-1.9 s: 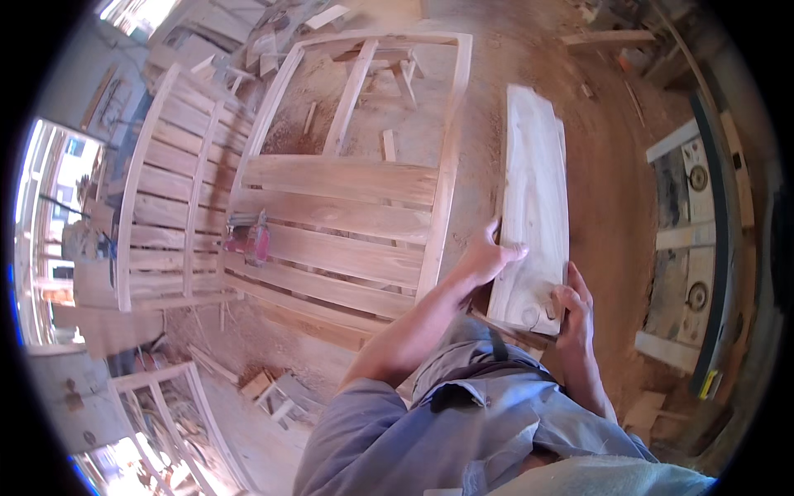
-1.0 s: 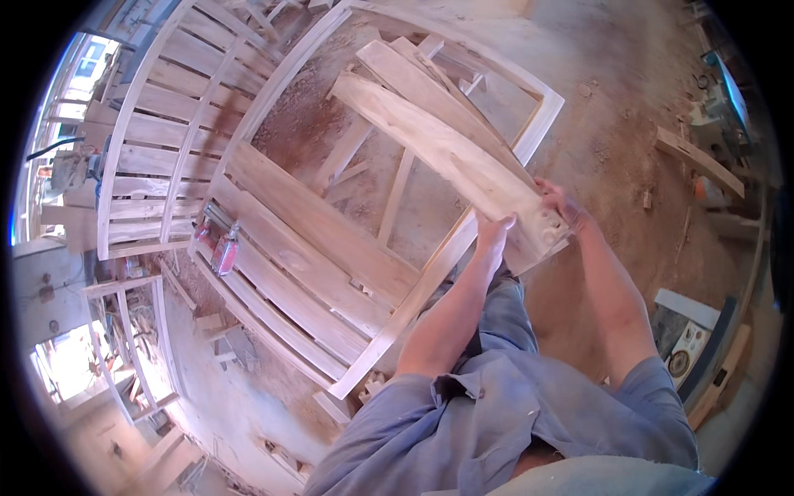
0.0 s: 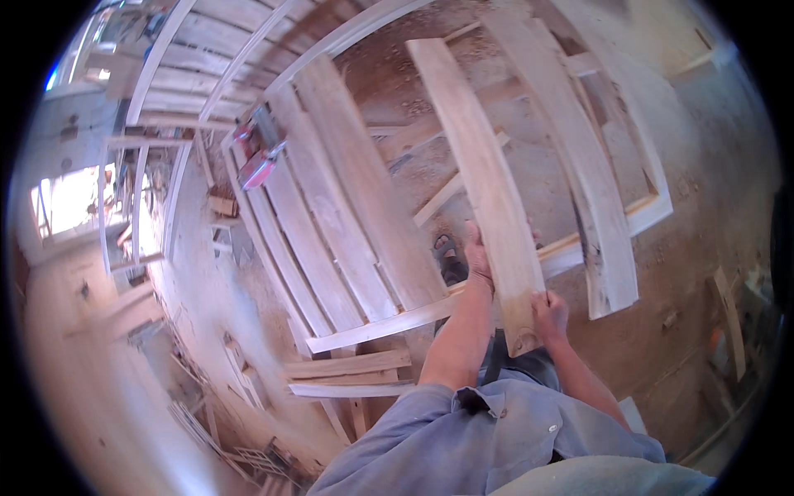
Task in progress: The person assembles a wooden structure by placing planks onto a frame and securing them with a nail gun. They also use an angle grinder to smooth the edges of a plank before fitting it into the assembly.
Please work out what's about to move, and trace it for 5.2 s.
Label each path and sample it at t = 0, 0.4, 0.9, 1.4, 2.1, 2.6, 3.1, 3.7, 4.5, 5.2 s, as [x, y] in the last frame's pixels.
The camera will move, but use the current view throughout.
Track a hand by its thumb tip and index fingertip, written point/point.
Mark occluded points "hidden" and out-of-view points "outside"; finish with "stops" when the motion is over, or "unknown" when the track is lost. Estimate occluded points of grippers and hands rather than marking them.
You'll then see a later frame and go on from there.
red pneumatic nail gun: [258, 159] [258, 159] [258, 159] [258, 159] [258, 159] [258, 159] [258, 159] [258, 159] [258, 161] [272, 179]
pale wooden plank with knot: [486, 186] [437, 160] [412, 153] [419, 153] [440, 180] [432, 171] [422, 170] [406, 140] [406, 120] [395, 129]
thin wooden spacer strip: [347, 192] [347, 192] [347, 192] [340, 190] [239, 257] [396, 176] [386, 161] [395, 168] stops
left hand: [465, 222]/[517, 213] [431, 196]/[447, 190] [416, 187]/[410, 183] [346, 194]/[331, 191] [242, 250]/[230, 260] [397, 167]/[379, 162] [380, 159]/[361, 158] [373, 175]/[358, 166] [260, 185]/[249, 163] [278, 215]/[271, 207]
right hand: [533, 295]/[539, 302] [506, 277]/[513, 285] [485, 248]/[492, 256] [481, 248]/[485, 257] [478, 245]/[484, 250] [474, 244]/[479, 249] [462, 233]/[472, 223] [407, 121]/[421, 97] [417, 121]/[430, 101] [406, 124]/[418, 104]

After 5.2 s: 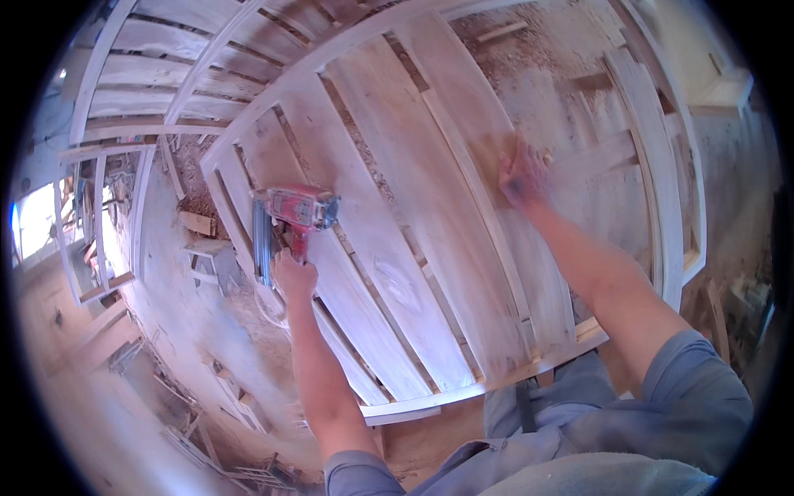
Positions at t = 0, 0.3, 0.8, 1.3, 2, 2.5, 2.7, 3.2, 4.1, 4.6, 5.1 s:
red pneumatic nail gun: [295, 217] [334, 247] [575, 347] [650, 372] [601, 378] [595, 388] [577, 391] [563, 397] [599, 227] [555, 209] [585, 203]
pale wooden plank with knot: [499, 167] [504, 182] [547, 251] [525, 242] [508, 224] [500, 214] [501, 218] [499, 215] [501, 183] [524, 209] [510, 168]
left hand: [306, 266]/[293, 254] [367, 284]/[360, 278] [563, 391]/[556, 378] [555, 295]/[577, 267] [540, 301]/[564, 267] [541, 301]/[565, 268] [542, 302]/[567, 269] [545, 307]/[570, 273] [509, 227]/[460, 201] [514, 228]/[466, 200] [493, 211]/[448, 194]
right hand: [507, 159]/[522, 134] [505, 153]/[520, 127] [555, 393]/[548, 369] [638, 370]/[635, 371] [580, 388]/[586, 380] [577, 406]/[584, 387] [561, 409]/[568, 388] [553, 414]/[556, 398] [589, 255]/[588, 252] [558, 235]/[547, 227] [586, 232]/[585, 229]

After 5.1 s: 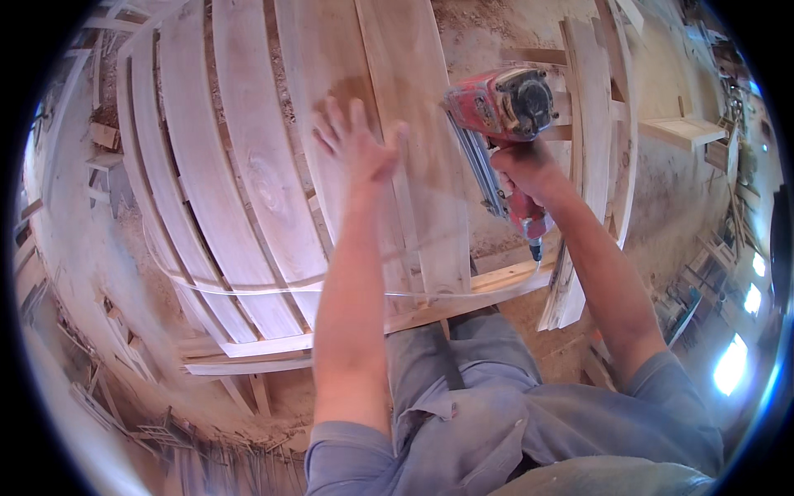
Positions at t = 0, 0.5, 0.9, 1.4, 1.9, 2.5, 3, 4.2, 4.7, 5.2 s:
red pneumatic nail gun: [502, 124] [519, 11] outside outside outside outside [500, 166] [342, 257] stops
pale wooden plank: [592, 149] [592, 149] [592, 149] [592, 149] [592, 149] [592, 149] [592, 149] [574, 150] [577, 155] [547, 146]
thin wooden spacer strip: [390, 124] [390, 124] [390, 124] [390, 124] [390, 124] [390, 124] [390, 124] [264, 165] [404, 94] [403, 102]
left hand: [392, 125]/[346, 99] [331, 93]/[306, 79] [335, 101]/[312, 87] [335, 104]/[311, 88] [336, 104]/[312, 88] [334, 103]/[312, 87] [330, 94]/[308, 79] [384, 195]/[327, 181] [463, 119]/[436, 95] [454, 98]/[438, 71]
right hand: [497, 160]/[497, 157] [512, 47]/[512, 44] outside outside outside outside [506, 220]/[490, 209] [564, 235]/[600, 216] [560, 253]/[567, 219] [560, 196]/[527, 172]

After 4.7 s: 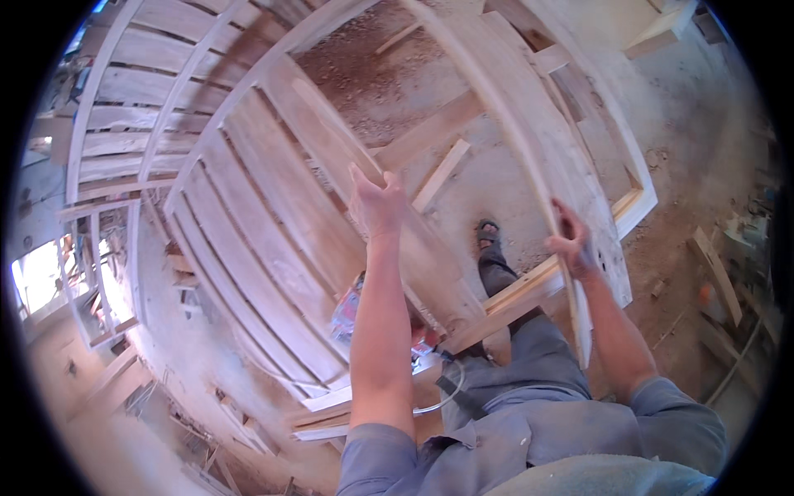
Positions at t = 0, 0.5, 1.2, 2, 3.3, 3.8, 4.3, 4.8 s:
red pneumatic nail gun: [354, 316] [354, 316] [354, 316] [354, 316] [354, 316] [354, 316] [354, 316] [373, 318]
pale wooden plank: [515, 136] [466, 156] [430, 129] [414, 136] [418, 147] [414, 136] [439, 162] [439, 162]
thin wooden spacer strip: [366, 167] [382, 170] [396, 177] [403, 175] [432, 181] stops
left hand: [383, 174]/[358, 167] [390, 154]/[369, 140] [392, 163]/[375, 147] [392, 161]/[377, 146] [385, 180]/[365, 165] [391, 182]/[371, 166] [374, 172]/[357, 161] [341, 355]/[340, 346]
right hand: [554, 242]/[556, 203] [505, 189]/[475, 182] [472, 181]/[475, 171] [455, 190]/[461, 177] [396, 113]/[405, 88] [441, 150]/[433, 129] [513, 210]/[511, 204] [419, 379]/[419, 376]

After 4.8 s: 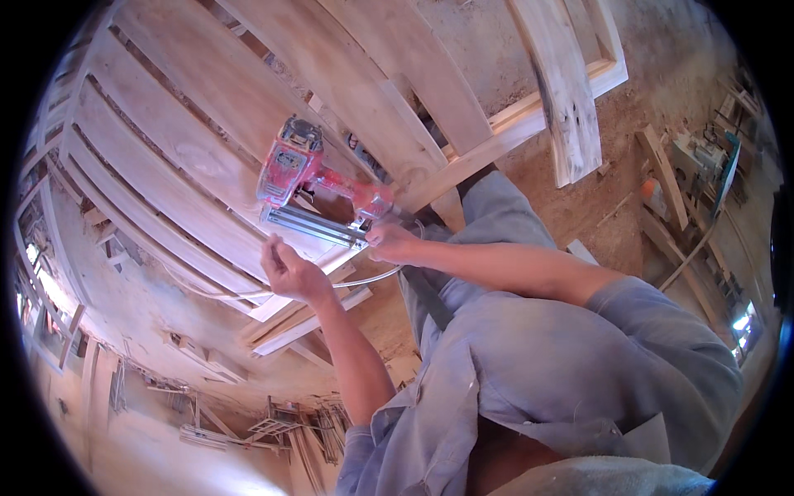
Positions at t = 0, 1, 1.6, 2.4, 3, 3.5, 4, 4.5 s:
red pneumatic nail gun: [310, 180] [299, 179] [538, 0] outside outside [517, 74] [538, 134] [540, 148]
left hand: [277, 245]/[273, 235] [210, 174]/[206, 166] [237, 80]/[207, 91] [248, 79]/[219, 85] [246, 81]/[218, 87] [239, 73]/[209, 84] [233, 77]/[206, 87] [231, 78]/[205, 89]
right hand: [374, 255]/[372, 251] [347, 202]/[339, 185] [527, 51]/[533, 53] [403, 10]/outside outside [532, 146]/[537, 150] [526, 198]/[524, 184] [523, 217]/[521, 203]

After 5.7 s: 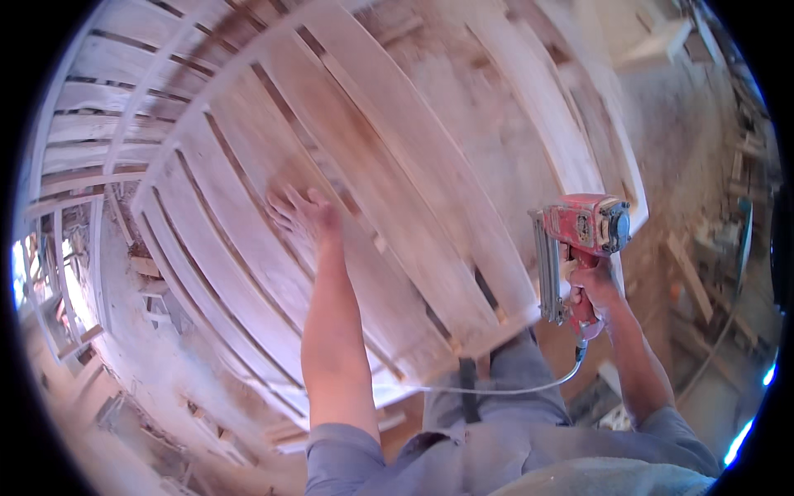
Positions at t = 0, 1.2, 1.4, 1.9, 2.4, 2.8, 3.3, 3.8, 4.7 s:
red pneumatic nail gun: [581, 242] outside outside outside [424, 18] [434, 252] [420, 296] stops
thin wooden spacer strip: [403, 155] [403, 155] [403, 155] [403, 155] [403, 155] [403, 155] [403, 155] [390, 189] [372, 186]
left hand: [309, 194]/[283, 189] [308, 194]/[284, 184] [308, 194]/[284, 185] [309, 194]/[285, 184] [308, 194]/[284, 185] [302, 189]/[279, 182] [291, 188]/[261, 185] [397, 154]/[356, 148] [423, 195]/[406, 199]
right hand: [569, 280]/[568, 264] [375, 7]/[379, 8] outside [349, 11]/[356, 10] [437, 49]/[421, 49] [454, 286]/[438, 280] [532, 251]/[537, 223] [559, 234]/[584, 192] [560, 228]/[585, 192]

